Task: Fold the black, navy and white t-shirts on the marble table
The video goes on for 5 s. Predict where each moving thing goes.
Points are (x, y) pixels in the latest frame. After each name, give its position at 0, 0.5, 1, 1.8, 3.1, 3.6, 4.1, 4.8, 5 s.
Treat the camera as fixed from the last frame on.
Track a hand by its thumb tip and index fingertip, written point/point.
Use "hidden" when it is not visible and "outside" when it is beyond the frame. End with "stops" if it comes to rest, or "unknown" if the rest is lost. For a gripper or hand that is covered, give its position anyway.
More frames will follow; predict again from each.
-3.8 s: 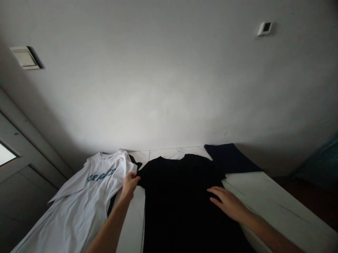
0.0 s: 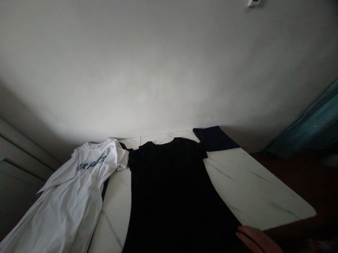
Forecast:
black t-shirt: (172, 195) (170, 181) (170, 181) (160, 174) (156, 183) (157, 180) (158, 178) (157, 169) (157, 170)
white printed t-shirt: (73, 197) (68, 197) (71, 184) (77, 160) stops
right hand: (253, 245)/(235, 233) (199, 173)/(191, 169) (192, 152)/(188, 149) (175, 136)/(175, 136) (211, 211)/(203, 205) unknown

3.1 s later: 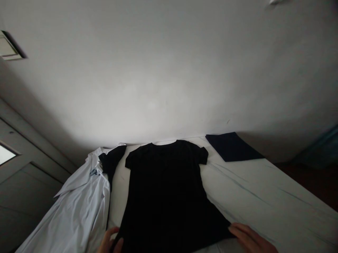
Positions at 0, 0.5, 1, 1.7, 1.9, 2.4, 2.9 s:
black t-shirt: (167, 193) (168, 191) (170, 188) (168, 178) (168, 178) (175, 181) (178, 182)

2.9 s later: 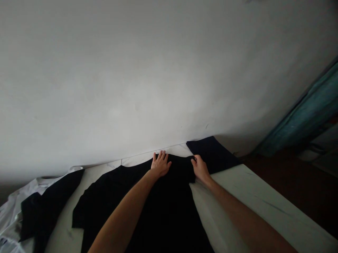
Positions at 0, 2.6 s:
black t-shirt: (158, 209) outside
left hand: (170, 162)/(167, 154) outside
right hand: (192, 159)/(191, 157) outside

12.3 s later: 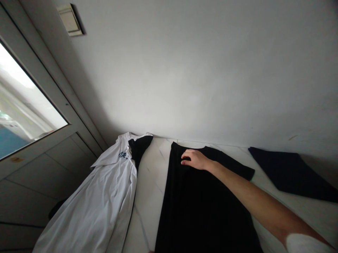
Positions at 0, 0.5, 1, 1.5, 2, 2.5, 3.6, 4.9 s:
black t-shirt: (206, 204) (205, 210) (206, 209) (206, 209) (197, 192) (198, 194) (203, 215) (203, 215)
right hand: (181, 162)/(181, 160) (190, 174)/(188, 171) (224, 206)/(218, 196) (228, 200)/(222, 191) (193, 157)/(194, 158) (197, 154)/(197, 152) (186, 177)/(182, 170) outside

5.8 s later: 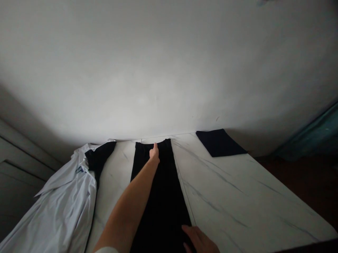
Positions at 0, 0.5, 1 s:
black t-shirt: (161, 197) (155, 201) (154, 200)
left hand: (160, 146)/(156, 148) (155, 151)/(151, 145) (155, 153)/(150, 146)

